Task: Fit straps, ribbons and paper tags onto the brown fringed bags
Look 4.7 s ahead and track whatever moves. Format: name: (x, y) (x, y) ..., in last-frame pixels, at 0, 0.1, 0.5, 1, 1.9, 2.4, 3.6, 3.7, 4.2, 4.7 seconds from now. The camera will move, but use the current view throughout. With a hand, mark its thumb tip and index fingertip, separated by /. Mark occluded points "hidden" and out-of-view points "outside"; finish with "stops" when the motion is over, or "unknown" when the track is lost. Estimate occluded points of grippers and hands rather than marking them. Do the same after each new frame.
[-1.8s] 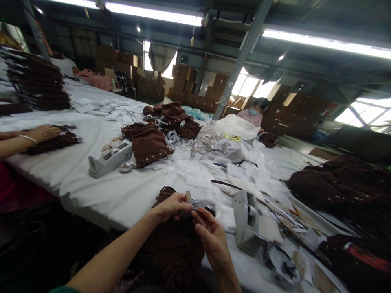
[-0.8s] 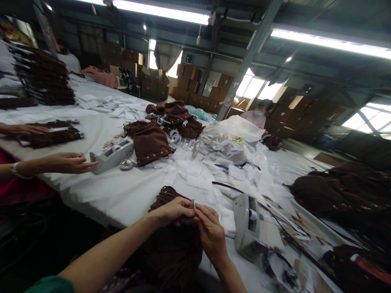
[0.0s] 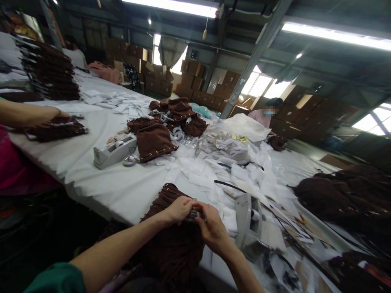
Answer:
coiled strap in translucent wrap: (194, 214) (196, 215) (194, 212) (204, 215) (195, 215) (191, 212) (191, 215) (192, 216) (193, 214) (190, 216)
piece of clear tape: hidden hidden hidden hidden hidden hidden hidden (263, 255) (257, 251) (257, 269)
left hand: (199, 202)/(197, 212) (200, 202)/(196, 213) (199, 201)/(193, 210) (199, 217)/(196, 215) (199, 207)/(199, 208) (194, 202)/(193, 205) (192, 205)/(190, 207) stops
right hand: (200, 219)/(194, 206) (200, 220)/(194, 207) (198, 217)/(193, 211) (199, 217)/(200, 206) (205, 208)/(199, 207) (198, 214)/(193, 201) (269, 255)/(268, 258) (262, 257)/(261, 261) (257, 250)/(258, 255) (259, 268)/(258, 274)

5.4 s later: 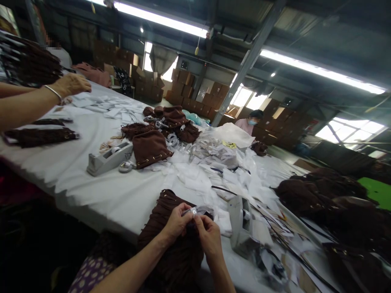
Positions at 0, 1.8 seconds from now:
coiled strap in translucent wrap: (199, 214) (186, 210)
left hand: (195, 213)/(192, 212) (187, 198)/(185, 204)
right hand: (196, 215)/(192, 220) (187, 206)/(192, 212)

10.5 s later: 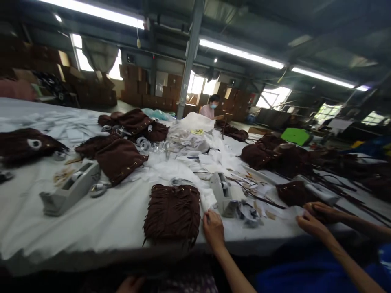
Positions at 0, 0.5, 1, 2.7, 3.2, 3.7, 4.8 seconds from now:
brown fringed bag: (173, 213) (173, 213) hidden (175, 205) (174, 225) (183, 204) (174, 225)
right hand: (208, 214)/(205, 214) (209, 213)/(207, 213) (209, 214)/(207, 211) (188, 215)/(183, 210) (186, 216)/(183, 209) unknown

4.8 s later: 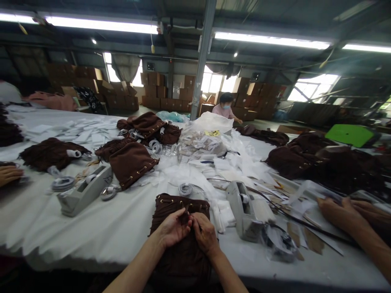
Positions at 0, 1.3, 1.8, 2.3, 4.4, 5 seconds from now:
brown fringed bag: (180, 240) (180, 241) (178, 233) (175, 233) (197, 198) (180, 236)
white wrapping sheet: hidden hidden hidden hidden (223, 161) (168, 220)
right hand: (195, 220)/(190, 216) (208, 215)/(202, 220) (180, 206)/(178, 213) (181, 208)/(178, 217) unknown

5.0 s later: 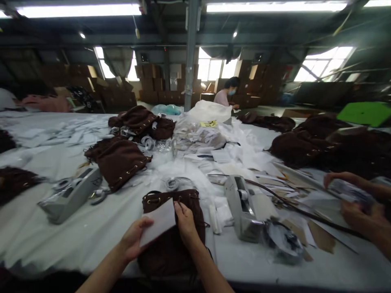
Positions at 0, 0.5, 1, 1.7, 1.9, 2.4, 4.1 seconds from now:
brown fringed bag: (171, 240) (168, 242) (152, 249) stops
white wrapping sheet: (158, 222) (160, 227) (173, 223) (172, 216) (167, 224) (174, 217) (165, 215)
left hand: (151, 209)/(156, 210) (155, 222)/(153, 220) (174, 212)/(176, 211) (178, 214)/(177, 218) (170, 210)/(173, 213) (178, 208)/(175, 208) (166, 210)/(168, 211)
right hand: (173, 202)/(169, 208) (179, 194)/(178, 200) (179, 217)/(177, 216) (175, 221)/(173, 219) (174, 222)/(172, 216) (178, 203)/(177, 212) (166, 207)/(172, 217)

